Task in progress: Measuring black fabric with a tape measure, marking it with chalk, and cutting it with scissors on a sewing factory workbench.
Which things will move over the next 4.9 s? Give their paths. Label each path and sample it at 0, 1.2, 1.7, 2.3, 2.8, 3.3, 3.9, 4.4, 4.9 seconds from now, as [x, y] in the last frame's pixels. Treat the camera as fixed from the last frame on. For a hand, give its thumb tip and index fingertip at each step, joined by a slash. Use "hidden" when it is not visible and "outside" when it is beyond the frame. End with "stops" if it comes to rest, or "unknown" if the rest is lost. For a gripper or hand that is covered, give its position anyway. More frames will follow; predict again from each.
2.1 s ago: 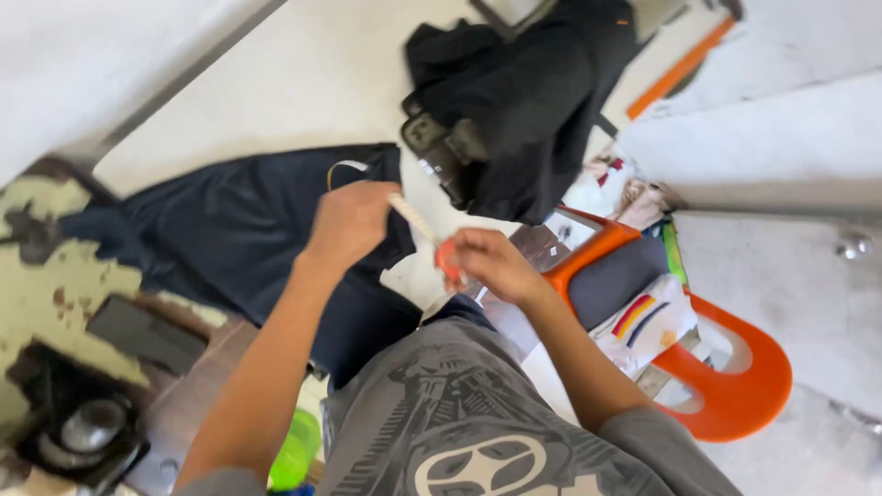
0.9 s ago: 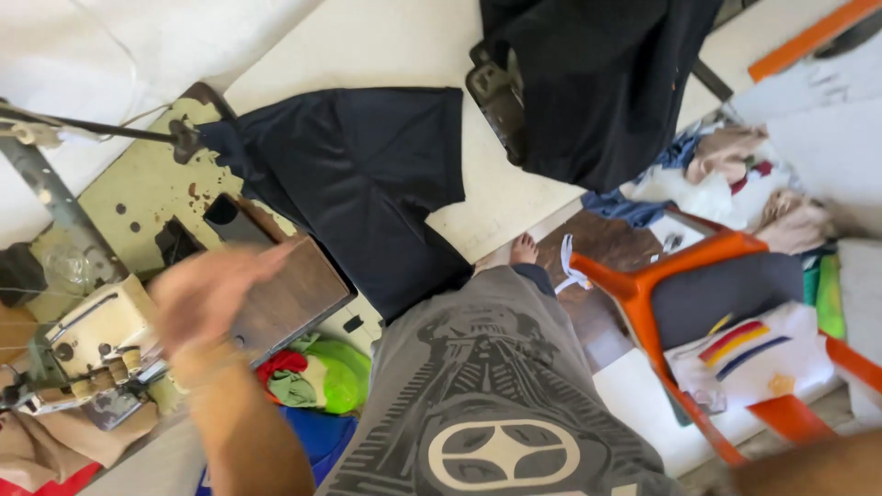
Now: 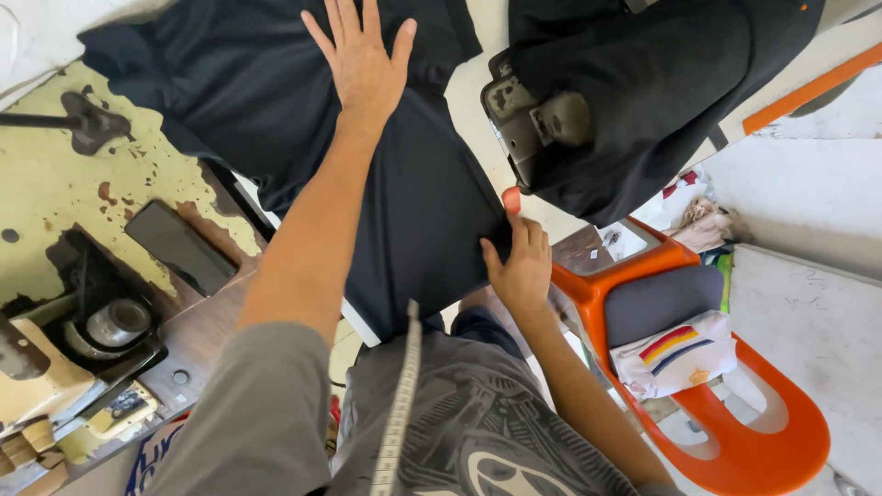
dark navy shirt: [365, 158] [384, 176] [375, 170] [381, 164] [360, 139] [316, 10] stops
black pinned polo shirt: [661, 96] [661, 96] [661, 96] [661, 96] [661, 96] [661, 96] [623, 89] [650, 112] [442, 170]
orange tailor's chalk: [511, 200] [511, 200] [511, 200] [511, 200] [513, 196] [570, 227] [728, 88] stops
left hand: [410, 26]/outside [442, 27]/outside [377, 342]/[369, 344] [431, 361]/[424, 360] [396, 313]/[394, 305] [491, 176]/[497, 175] [607, 12]/[573, 33] outside unknown
right hand: [486, 239]/[510, 213] [533, 293]/[525, 290] [538, 310]/[547, 319] [554, 322]/[561, 317] [538, 253]/[523, 232] [587, 230]/[590, 225] [683, 152]/[694, 132] [781, 274]/[794, 279] [625, 360]/[620, 287]

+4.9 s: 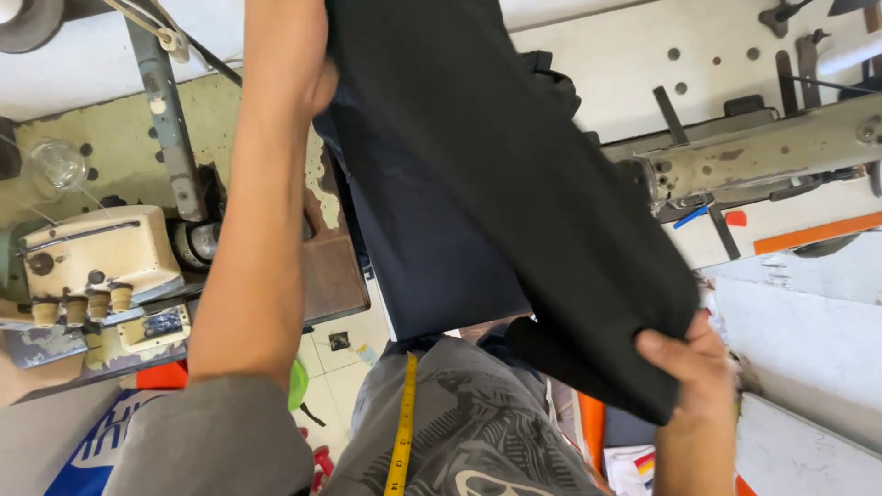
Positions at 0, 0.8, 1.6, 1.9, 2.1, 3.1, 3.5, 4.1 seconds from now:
black pinned polo shirt: [517, 186] [438, 204] [460, 182] stops
right hand: [635, 339]/[638, 291] [524, 116]/[521, 80] outside outside outside outside outside outside

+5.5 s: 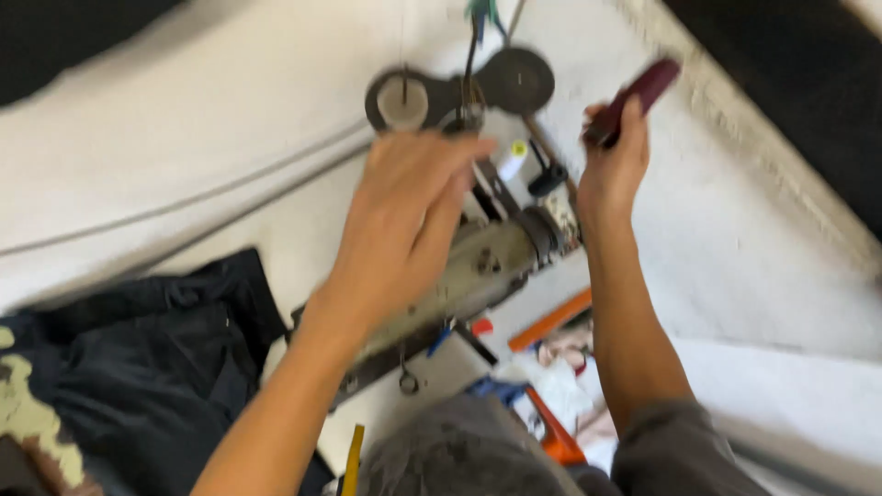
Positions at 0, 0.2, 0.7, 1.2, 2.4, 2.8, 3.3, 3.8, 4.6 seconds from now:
black pinned polo shirt: [152, 400] [152, 400] [152, 400] [152, 400] [141, 420] [87, 382] [135, 376] [159, 374] [148, 376]
maroon thread cone: [635, 99] [584, 125] [531, 124] hidden hidden hidden hidden hidden hidden
left hand: [449, 172]/[477, 147] [243, 341]/[227, 309] unknown
right hand: [620, 100]/[617, 102] [566, 124]/[584, 110] [533, 137]/[528, 120] [382, 414]/[380, 395] [236, 338]/[235, 334] [214, 293]/[221, 291] [232, 295]/[258, 273] [256, 294]/[270, 273] [214, 290]/[215, 269]

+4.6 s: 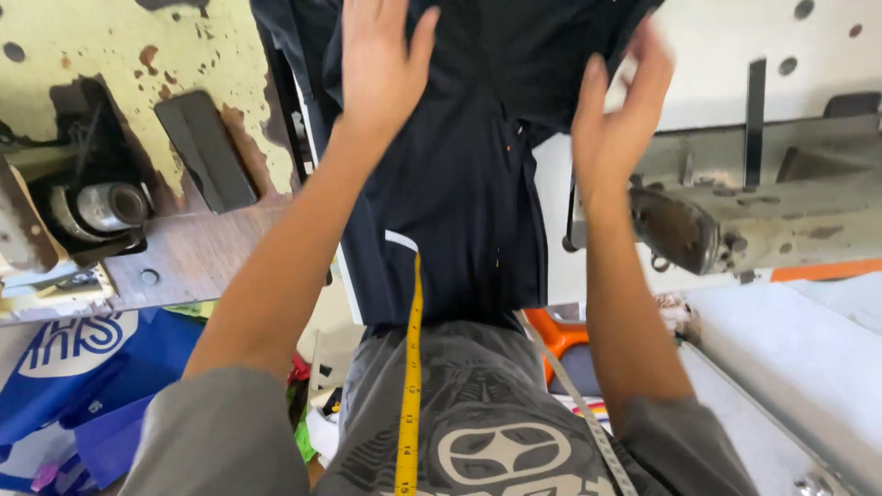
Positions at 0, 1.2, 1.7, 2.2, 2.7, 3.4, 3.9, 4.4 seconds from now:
black pinned polo shirt: [448, 152] [425, 175] [441, 151] [428, 126] [426, 129] [428, 135] [446, 144] [430, 142]
right hand: [592, 68]/[640, 38] [495, 329]/[502, 311] [585, 94]/[600, 80] [562, 146]/[575, 137] [522, 137]/[525, 140] [500, 167]/[515, 166] [508, 165]/[516, 175] [505, 168]/[508, 174]

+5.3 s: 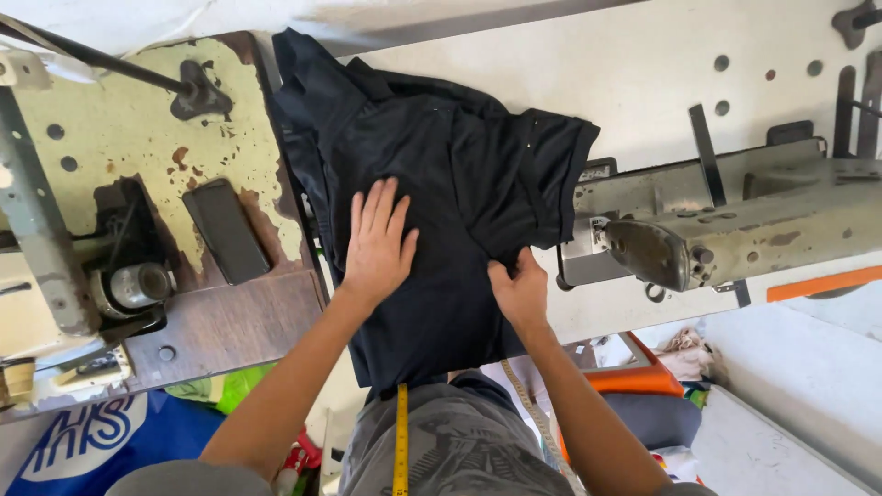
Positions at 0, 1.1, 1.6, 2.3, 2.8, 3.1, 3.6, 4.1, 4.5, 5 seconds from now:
black pinned polo shirt: [434, 227] [434, 204] [414, 195] [407, 206] [403, 219] [401, 223] [431, 214] [441, 215] [438, 248] [443, 302]
left hand: [419, 227]/[408, 192] [461, 86]/[451, 62] [338, 137]/[313, 138] [326, 159]/[280, 143] [353, 288]/[351, 291] [341, 275]/[336, 282] [398, 204]/[385, 175] unknown
right hand: [499, 262]/[504, 265] [496, 245]/[510, 270] [493, 245]/[503, 261] [489, 246]/[501, 260] [488, 247]/[499, 259] [493, 249]/[502, 259] [499, 249]/[511, 256] [499, 195]/[513, 184] [501, 341]/[510, 340] [512, 389]/[507, 386]

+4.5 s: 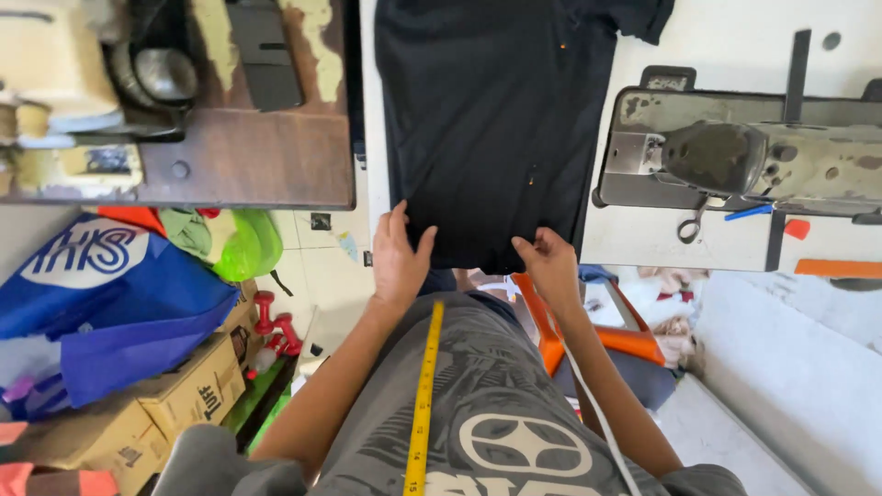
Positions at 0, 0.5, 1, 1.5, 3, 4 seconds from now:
black pinned polo shirt: [482, 117] [481, 155] [498, 179] [475, 133] [478, 21] [477, 31]
left hand: [431, 224]/[406, 198] [411, 243]/[447, 246] [447, 189]/[496, 174] [426, 246]/[415, 232] outside outside
right hand: [518, 236]/[527, 239] [529, 259]/[524, 258] [570, 265]/[557, 265] [543, 263]/[550, 259] [566, 13]/[589, 36] outside

